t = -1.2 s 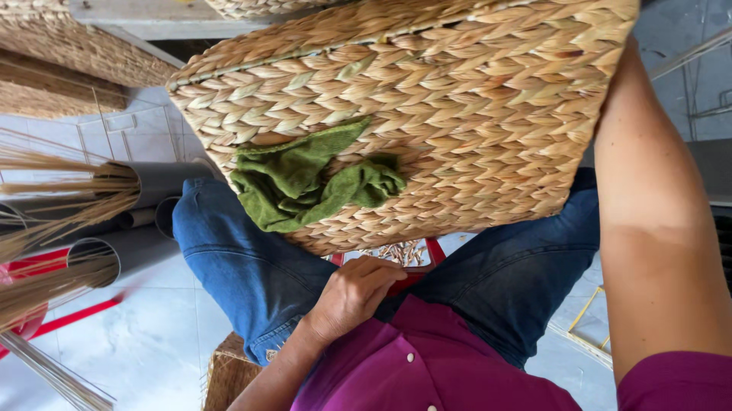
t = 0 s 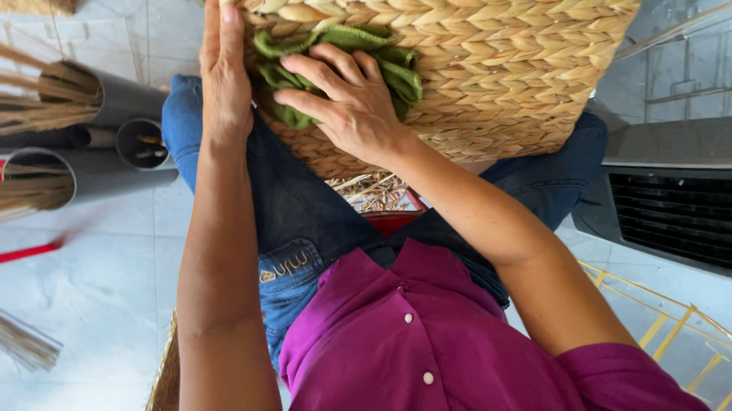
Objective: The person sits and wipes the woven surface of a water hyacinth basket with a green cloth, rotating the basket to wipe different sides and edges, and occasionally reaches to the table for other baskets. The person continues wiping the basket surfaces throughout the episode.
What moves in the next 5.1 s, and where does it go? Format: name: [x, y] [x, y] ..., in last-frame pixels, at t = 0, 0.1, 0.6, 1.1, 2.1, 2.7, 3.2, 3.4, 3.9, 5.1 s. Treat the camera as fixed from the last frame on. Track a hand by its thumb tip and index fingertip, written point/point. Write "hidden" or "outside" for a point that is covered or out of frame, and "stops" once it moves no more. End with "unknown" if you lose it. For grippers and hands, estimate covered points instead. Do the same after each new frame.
woven water hyacinth basket: [426, 51] [426, 47] [406, 41] [409, 44] [405, 44] [413, 31] [394, 100] [388, 99] [397, 82] [400, 50]
green cloth: [337, 71] [374, 63] [487, 27] outside [541, 31] [325, 105] [562, 124] [499, 128] [412, 136] [577, 51]
left hand: [226, 13]/outside [233, 14]/outside [237, 23]/outside [235, 20]/outside [229, 19]/outside [232, 20]/outside [235, 59]/[239, 28] [232, 61]/[241, 29] [234, 56]/[237, 22] [223, 51]/[243, 9]
right hand: [318, 106]/[280, 94] [358, 86]/[328, 83] [457, 34]/outside [483, 3]/outside [526, 80]/[503, 52] [307, 160]/[275, 132] [548, 140]/[547, 114] [451, 144]/[452, 120] [391, 164]/[367, 162] [550, 81]/[566, 39]

